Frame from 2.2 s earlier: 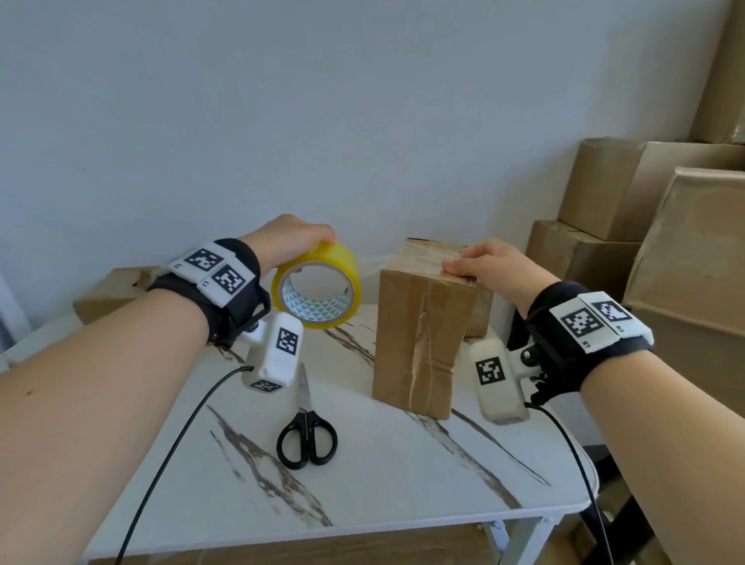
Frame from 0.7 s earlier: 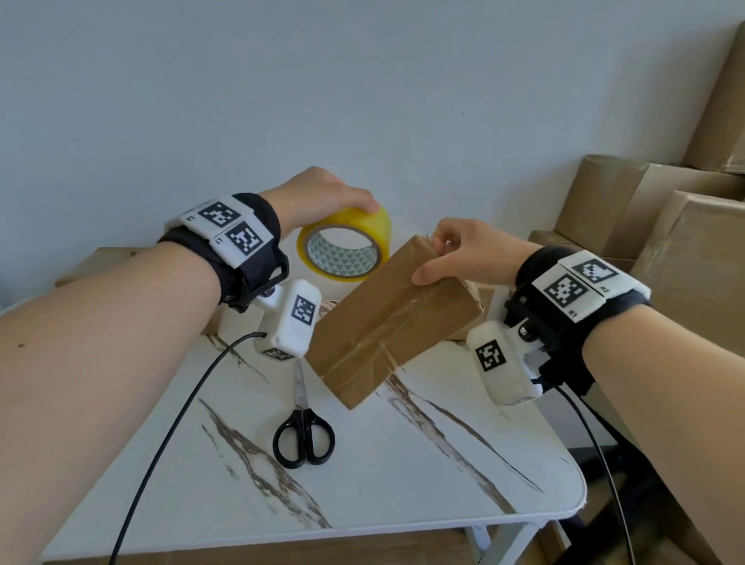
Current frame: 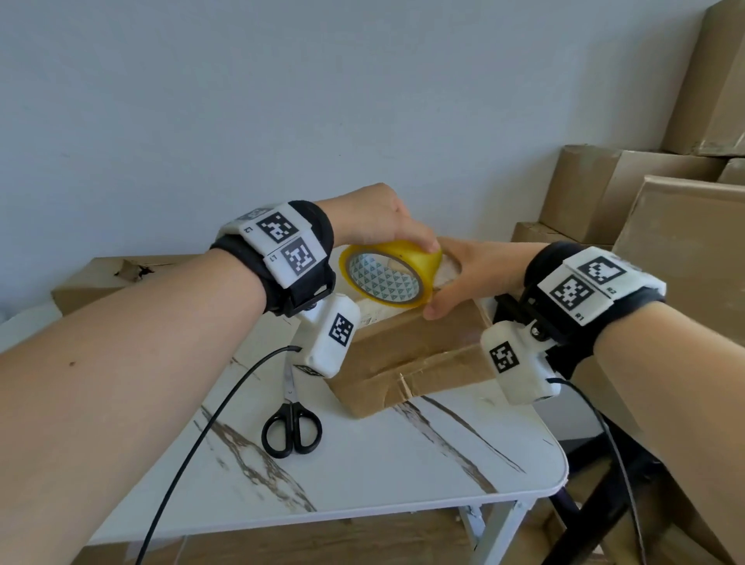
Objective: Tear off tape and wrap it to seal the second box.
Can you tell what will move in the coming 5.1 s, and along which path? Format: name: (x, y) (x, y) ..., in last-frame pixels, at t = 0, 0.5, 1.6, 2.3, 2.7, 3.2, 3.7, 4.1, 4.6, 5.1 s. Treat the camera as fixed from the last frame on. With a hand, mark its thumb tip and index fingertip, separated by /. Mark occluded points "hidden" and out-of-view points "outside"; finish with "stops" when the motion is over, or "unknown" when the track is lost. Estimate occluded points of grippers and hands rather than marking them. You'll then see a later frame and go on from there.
yellow tape roll: (390, 273) (344, 301) (329, 282) (322, 288) (315, 286) (287, 292) (279, 322) (279, 331) (259, 305) (278, 208)
cardboard box with white label: (413, 350) (399, 335) (385, 351) (363, 348) (375, 350) (372, 353) (362, 352) (344, 354) (343, 360) (319, 321)
left hand: (441, 244)/(401, 237) (397, 278)/(355, 262) (386, 271)/(349, 263) (376, 259)/(332, 262) (355, 257)/(326, 264) (324, 280)/(296, 260) (322, 307)/(299, 300) (328, 312)/(301, 309) (279, 263)/(276, 273) (271, 153)/(266, 189)
right hand: (414, 319)/(403, 263) (429, 387)/(434, 308) (429, 379)/(416, 323) (354, 347)/(378, 276) (379, 358)/(388, 288) (393, 372)/(379, 304) (354, 369)/(367, 299) (319, 355)/(332, 290) (307, 342)/(311, 293) (300, 279)/(325, 230)

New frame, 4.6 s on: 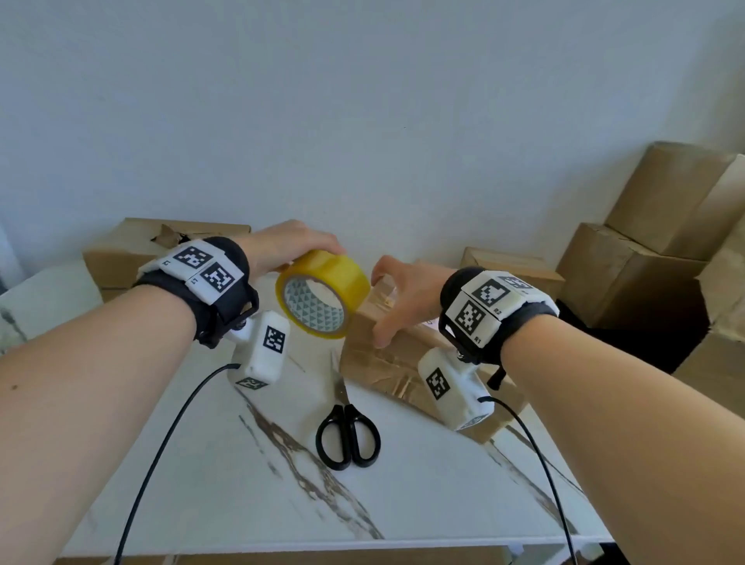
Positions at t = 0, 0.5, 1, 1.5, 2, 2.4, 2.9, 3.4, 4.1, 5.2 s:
yellow tape roll: (321, 294) (363, 185) (343, 208) (376, 275) (367, 281) (373, 267) (380, 226) (394, 273) (396, 282) (317, 220)
cardboard box with white label: (407, 365) (410, 328) (470, 328) (516, 338) (479, 339) (475, 361) (444, 346) (466, 347) (447, 345) (428, 333)
left hand: (350, 249)/(340, 259) (365, 116)/(355, 161) (394, 175)/(352, 156) (439, 247)/(384, 245) (437, 261)/(387, 241) (416, 227)/(389, 236) (417, 169)/(395, 185) (445, 259)/(410, 232) (437, 278)/(412, 257) (387, 272)/(371, 252)
right hand: (372, 342)/(372, 284) (378, 271)/(406, 216) (449, 289)/(470, 241) (492, 324)/(495, 258) (434, 313)/(421, 210) (417, 302)/(422, 257) (412, 280)/(438, 245) (489, 364)/(501, 324) (412, 343)/(453, 274) (437, 310)/(451, 282)

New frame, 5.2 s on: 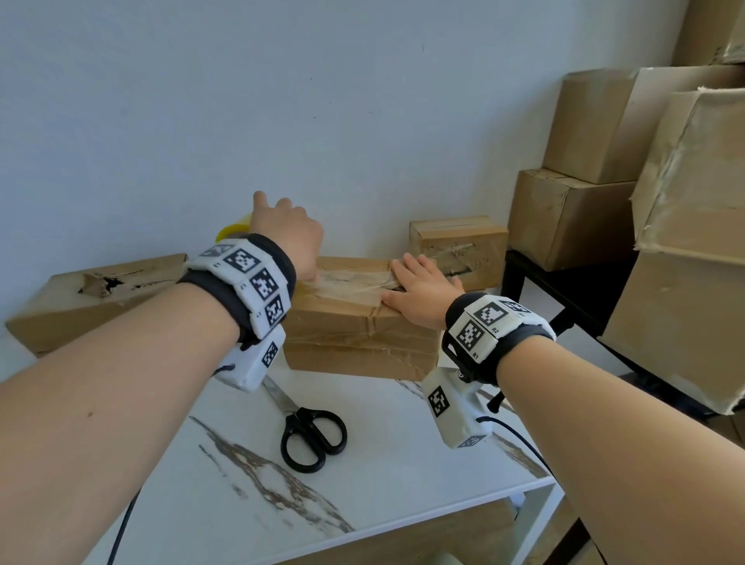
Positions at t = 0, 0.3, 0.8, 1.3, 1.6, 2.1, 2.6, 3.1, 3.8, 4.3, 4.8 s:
yellow tape roll: (235, 232) (250, 239) (253, 272) (196, 313) (191, 344) (187, 361) (166, 377) (188, 412) (183, 433) (181, 433) (177, 434)
black-handled scissors: (304, 424) (304, 424) (304, 424) (304, 424) (304, 424) (304, 424) (304, 424) (304, 424) (316, 424) (357, 372) (338, 363)
cardboard box with white label: (362, 318) (361, 319) (347, 314) (331, 312) (329, 317) (318, 321) stops
left hand: (322, 267)/(302, 250) (337, 273)/(315, 261) (285, 233)/(269, 241) (248, 284)/(213, 281) (248, 306)/(214, 314) (247, 320)/(214, 328) (232, 314)/(220, 329) (264, 316)/(271, 302) (250, 332)/(252, 310) (247, 339)/(265, 308) (236, 345)/(260, 313)
right hand: (381, 292)/(393, 261) (373, 298)/(390, 262) (371, 297)/(375, 259) (316, 288)/(334, 259) (314, 292)/(323, 261) (271, 302)/(290, 268) (294, 294)/(293, 270) (302, 324)/(307, 337) (316, 441)/(302, 401) (340, 406)/(354, 389) (289, 399)/(335, 404)

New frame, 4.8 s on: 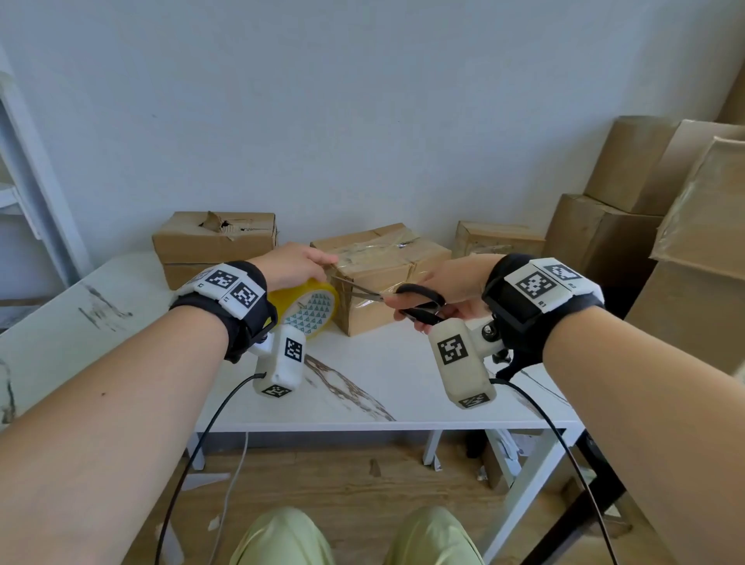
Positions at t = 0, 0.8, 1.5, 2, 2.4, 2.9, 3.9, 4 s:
yellow tape roll: (304, 309) (302, 310) (291, 310) (294, 314) (295, 323) stops
black-handled scissors: (402, 301) (361, 290) (382, 237) (451, 271) (463, 289) (467, 320) (465, 271) (465, 271)
cardboard box with white label: (382, 274) (382, 274) (382, 274) (382, 274) (382, 274) (382, 274) (398, 228) (394, 237)
left hand: (323, 278)/(341, 261) (313, 272)/(336, 258) (311, 271)/(307, 275) (318, 261)/(314, 289) (341, 258)/(333, 279) (342, 258)/(327, 278) (340, 251)/(340, 249) (342, 259)/(339, 258)
right hand: (373, 309)/(397, 327) (342, 289)/(355, 308) (359, 233)/(370, 253) (433, 264)/(453, 281) (459, 288)/(467, 296) (451, 326)/(472, 327) (449, 265)/(447, 254) (446, 269)/(443, 263)

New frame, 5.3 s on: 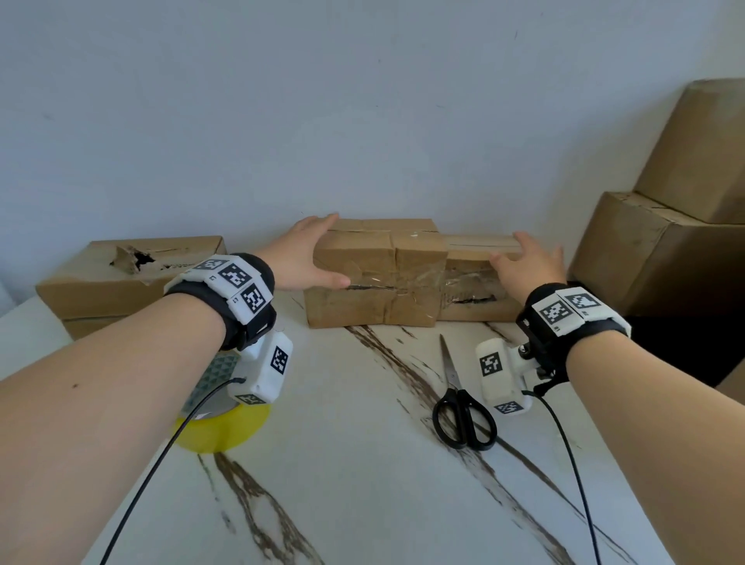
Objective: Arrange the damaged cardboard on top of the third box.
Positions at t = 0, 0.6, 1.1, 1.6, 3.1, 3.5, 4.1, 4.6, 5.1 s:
cardboard box with white label: (376, 274) (373, 252) stops
cardboard box with torn hole: (130, 277) (130, 277) (128, 290) (88, 249) (340, 415) (338, 407) (339, 397) (349, 396) (351, 390)
left hand: (350, 279)/(333, 212) (111, 241)/(94, 214) (86, 256)/(66, 269) (23, 212)/(18, 211) (318, 361)/(309, 309) (315, 324)/(352, 308) (333, 351)/(341, 321) (343, 347)/(347, 330) (348, 348)/(353, 343)
right hand: (496, 251)/(512, 232) (220, 246)/(221, 231) (180, 264)/(202, 280) (175, 234)/(203, 253) (422, 345)/(433, 364) (361, 329)/(378, 332) (346, 362)/(333, 331) (363, 352)/(358, 336) (376, 384)/(362, 368)

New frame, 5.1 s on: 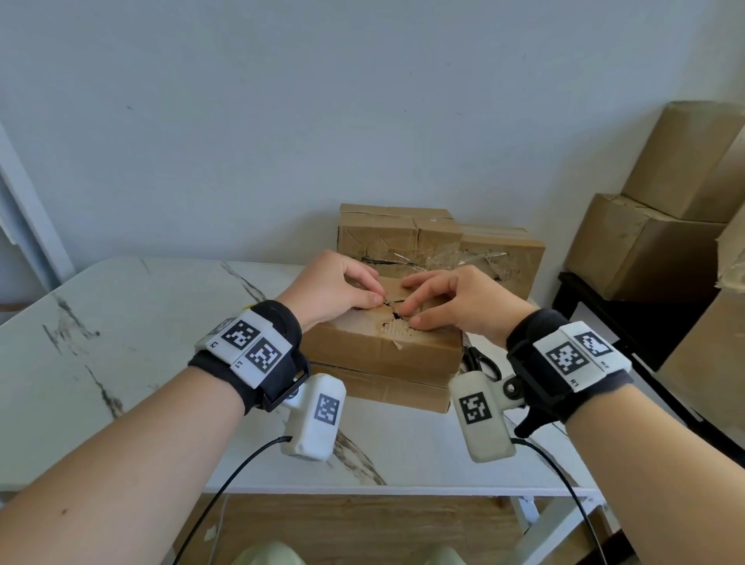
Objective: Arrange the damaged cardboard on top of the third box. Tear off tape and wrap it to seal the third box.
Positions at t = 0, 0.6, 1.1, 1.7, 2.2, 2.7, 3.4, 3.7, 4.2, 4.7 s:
yellow tape roll: (273, 337) (273, 337) (273, 337) (271, 342) (249, 283) (294, 245) (355, 234) (372, 224) (370, 223) (386, 211)
left hand: (385, 298)/(389, 294) (384, 300)/(390, 295) (337, 254)/(346, 248) (285, 366)/(280, 345) (242, 252)/(246, 260) (314, 190)/(296, 213) (369, 189)/(359, 208) (368, 180)/(368, 200) (381, 179)/(375, 196) (372, 167)/(377, 190)
right hand: (409, 323)/(399, 309) (415, 315)/(393, 303) (394, 275)/(369, 271) (306, 277)/(287, 282) (304, 275)/(282, 228) (317, 247)/(313, 215) (380, 225)/(374, 194) (398, 233)/(390, 207) (399, 218)/(390, 188) (402, 234)/(397, 215)

